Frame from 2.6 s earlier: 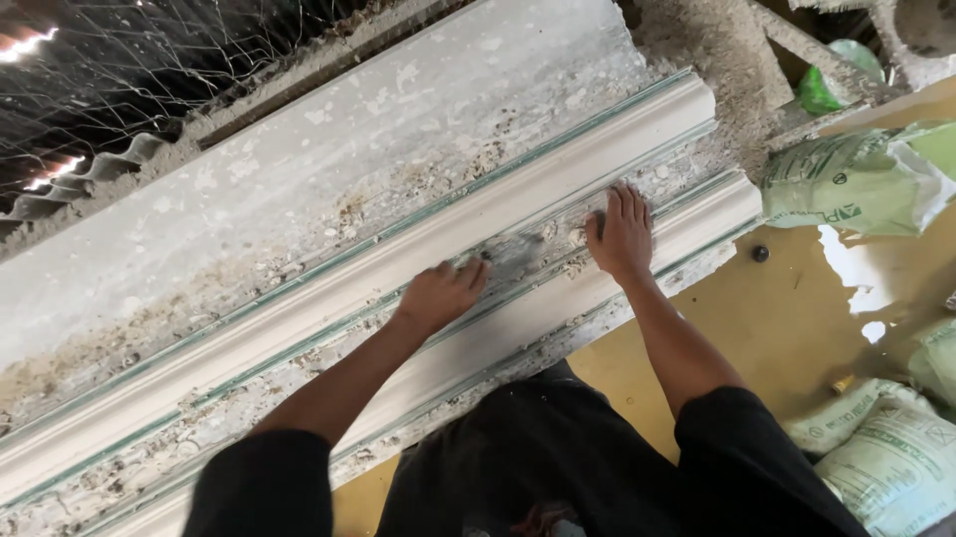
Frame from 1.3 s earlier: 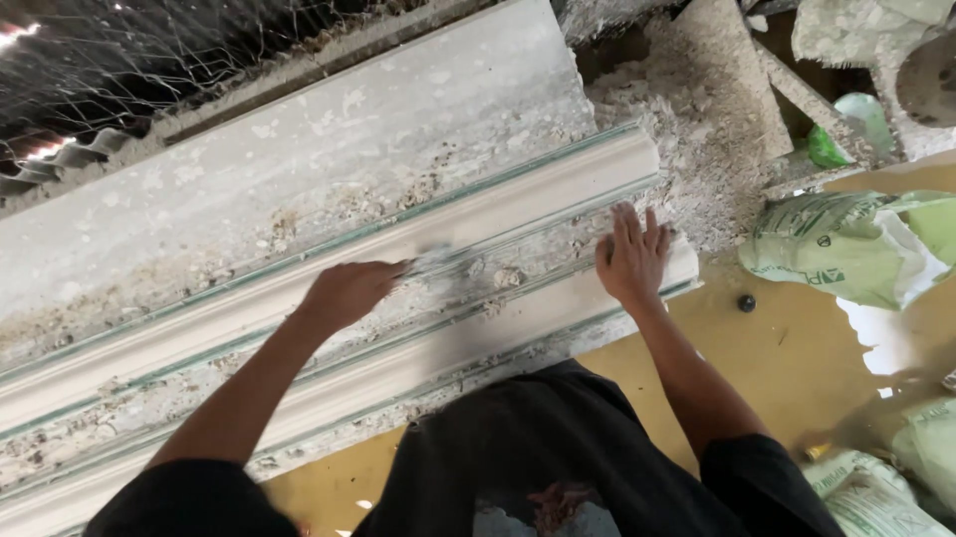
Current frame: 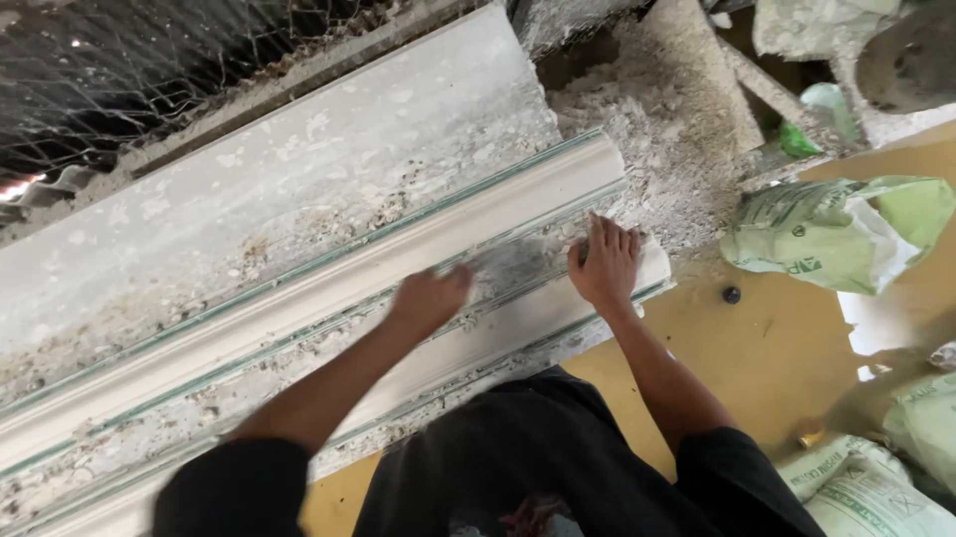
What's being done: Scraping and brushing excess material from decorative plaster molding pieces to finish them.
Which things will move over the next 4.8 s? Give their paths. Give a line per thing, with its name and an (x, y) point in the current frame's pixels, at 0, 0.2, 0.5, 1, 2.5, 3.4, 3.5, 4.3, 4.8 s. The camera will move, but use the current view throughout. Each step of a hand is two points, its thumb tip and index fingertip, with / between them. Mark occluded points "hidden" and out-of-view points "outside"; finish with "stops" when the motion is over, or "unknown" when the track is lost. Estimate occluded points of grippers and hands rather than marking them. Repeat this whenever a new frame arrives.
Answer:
putty knife with purple handle: (481, 265) (603, 196) (501, 256) (634, 190) (412, 297) (597, 145) (579, 124) (471, 152) (471, 206)
left hand: (455, 290)/(464, 262) (580, 223)/(579, 219) (469, 278)/(481, 256) (619, 210)/(615, 212) (354, 329)/(400, 298) (583, 160)/(583, 151) (567, 142)/(568, 124) (463, 155)/(441, 151) (460, 230)/(446, 212)
right hand: (577, 241)/(596, 211) (576, 245)/(594, 214) (580, 242)/(607, 212) (579, 251)/(603, 215) (585, 242)/(611, 213) (599, 242)/(604, 244) (600, 241)/(607, 258) (587, 252)/(582, 262) (584, 244)/(588, 254)

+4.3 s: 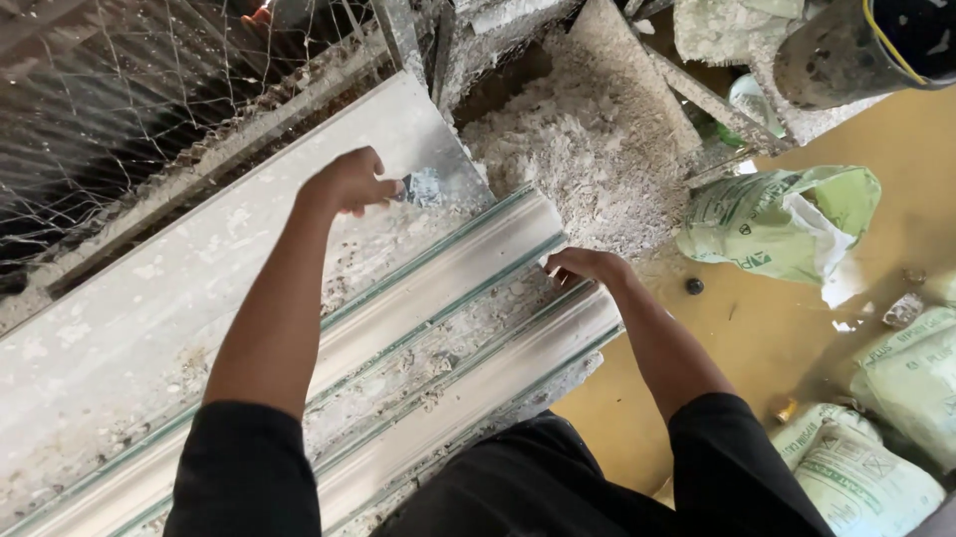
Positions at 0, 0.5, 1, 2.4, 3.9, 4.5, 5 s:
putty knife with purple handle: (409, 188) (416, 245) (433, 295) outside outside outside outside
small flat metal scraper: (554, 268) (559, 267) (607, 230) (395, 502) outside outside outside
left hand: (400, 193)/(378, 190) (408, 272)/(391, 254) (427, 325)/(410, 307) outside outside outside outside
right hand: (547, 265)/(545, 274) (543, 257)/(549, 266) (601, 232)/(600, 220) (390, 520)/(393, 503) outside outside outside

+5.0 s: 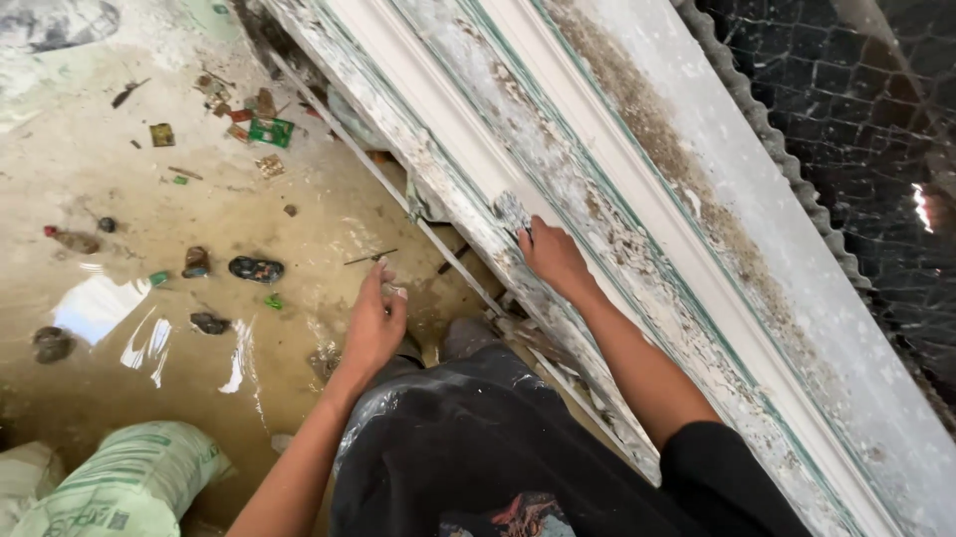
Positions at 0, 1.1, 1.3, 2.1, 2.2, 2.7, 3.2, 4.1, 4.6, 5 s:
putty knife with purple handle: (517, 224) (403, 45) (396, 16) outside outside outside outside hidden hidden outside
small flat metal scraper: (391, 286) (403, 67) (421, 63) (481, 51) (486, 57) (492, 83) (490, 79) outside outside outside
left hand: (402, 293)/(381, 261) (404, 62)/(398, 58) (413, 25)/(400, 9) outside outside outside outside outside outside outside
right hand: (518, 234)/(534, 239) (406, 43)/(407, 57) (422, 13)/(407, 13) (484, 49)/(485, 49) (488, 58)/(491, 56) (492, 84)/(495, 82) (503, 72)/(494, 78) outside outside outside

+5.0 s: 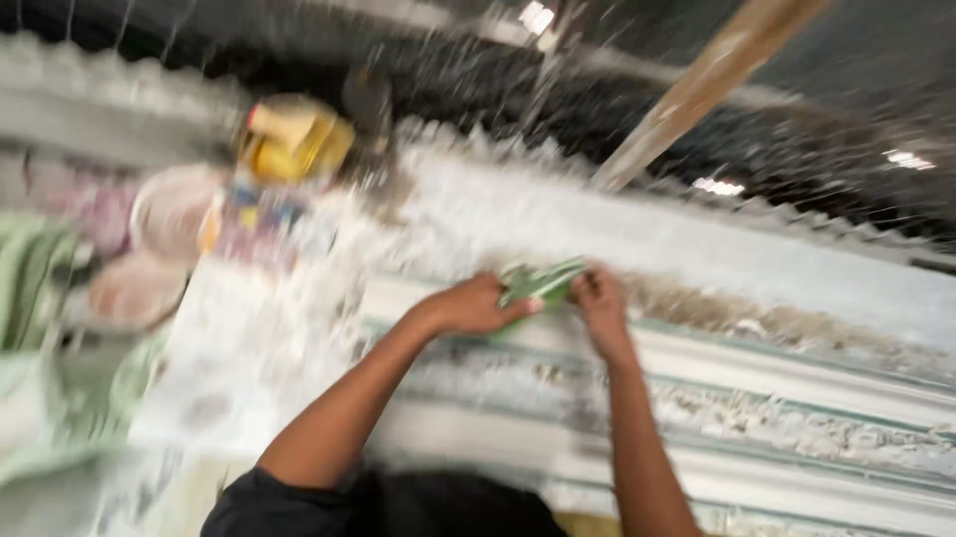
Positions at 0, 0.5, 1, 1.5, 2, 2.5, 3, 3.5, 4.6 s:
green hand brush: (541, 283) (306, 332) (269, 339) (306, 327) (372, 245) (377, 255) (414, 268) (512, 244) (537, 238)
small flat metal scraper: (628, 243) (538, 392) (566, 465) (511, 448) (548, 464) (586, 445) (715, 418) (724, 338) (720, 330)
left hand: (534, 309)/(522, 304) (324, 345)/(334, 358) (282, 358)/(284, 375) (311, 347)/(312, 356) (357, 264)/(376, 248) (387, 278)/(385, 272) (417, 275)/(405, 274) (508, 266)/(508, 275) (543, 260)/(531, 268)
right hand: (579, 278)/(576, 273) (529, 403)/(540, 377) (554, 468)/(565, 445) (504, 456)/(514, 434) (535, 467)/(546, 446) (579, 451)/(583, 430) (706, 417)/(701, 401) (717, 338)/(718, 325) (717, 336)/(719, 319)

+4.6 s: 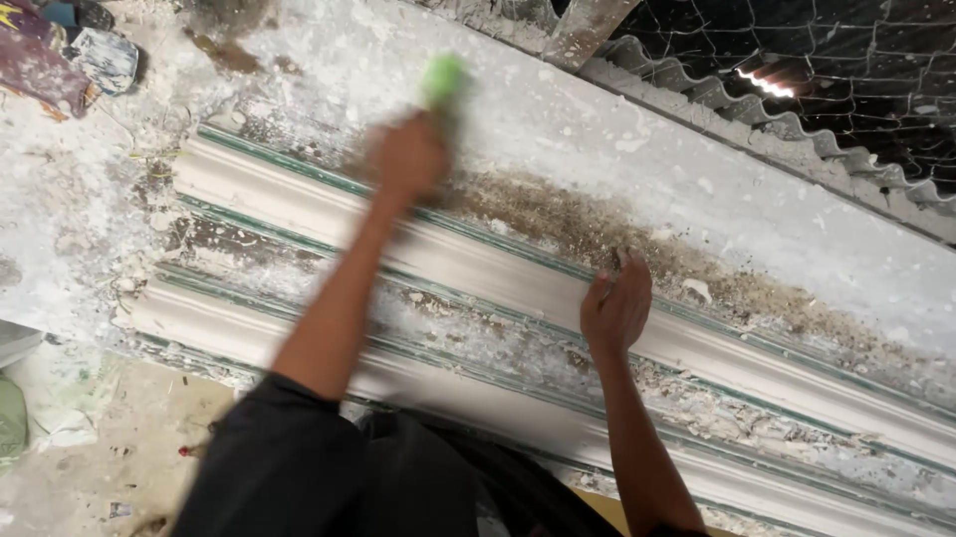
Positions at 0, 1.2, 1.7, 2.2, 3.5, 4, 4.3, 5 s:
green hand brush: (438, 92) (99, 135) (317, 243) (385, 338) (325, 443) (315, 397) outside (567, 493)
small flat metal scraper: (615, 265) (640, 353) (540, 352) (485, 381) (443, 456) hidden hidden hidden
left hand: (441, 127)/(431, 134) (111, 146)/(155, 160) (314, 273)/(319, 275) (374, 331)/(371, 280) (333, 480)/(318, 435) (317, 429)/(315, 404) outside/(569, 505) (556, 490)/(544, 439)
right hand: (607, 272)/(623, 253) (638, 350)/(649, 334) (526, 355)/(540, 330) (470, 385)/(492, 360) (459, 459)/(453, 443) (561, 490)/(540, 463) (641, 515)/(611, 483) (619, 515)/(592, 498)

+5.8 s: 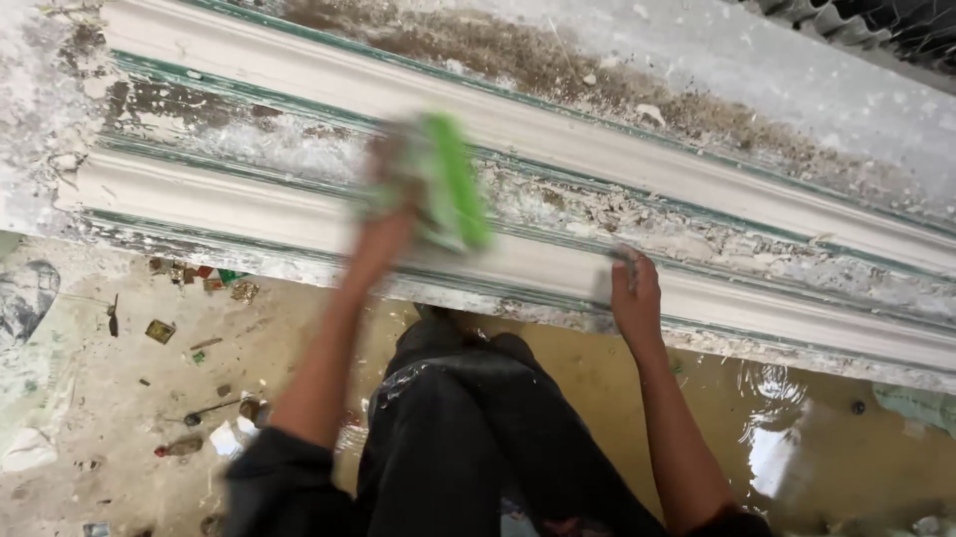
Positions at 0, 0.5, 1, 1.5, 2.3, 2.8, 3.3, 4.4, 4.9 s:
green hand brush: (436, 186) (574, 256) (510, 184) (376, 158) (675, 232) (583, 210) (546, 194) (553, 34) outside
small flat metal scraper: (624, 263) (636, 245) (644, 230) (652, 228) (773, 247) (762, 269) hidden hidden hidden
left hand: (416, 204)/(415, 196) (560, 239)/(560, 195) (533, 214)/(514, 176) (367, 153)/(335, 134) (688, 242)/(673, 214) (574, 216)/(540, 186) (535, 207)/(495, 170) (542, 23)/(526, 14) outside
right hand: (615, 264)/(618, 249) (626, 251)/(646, 234) (633, 237)/(654, 217) (638, 238)/(657, 218) (760, 256)/(771, 235) (752, 272)/(756, 254) (607, 228)/(601, 208) (599, 215)/(601, 199) (597, 220)/(599, 195)

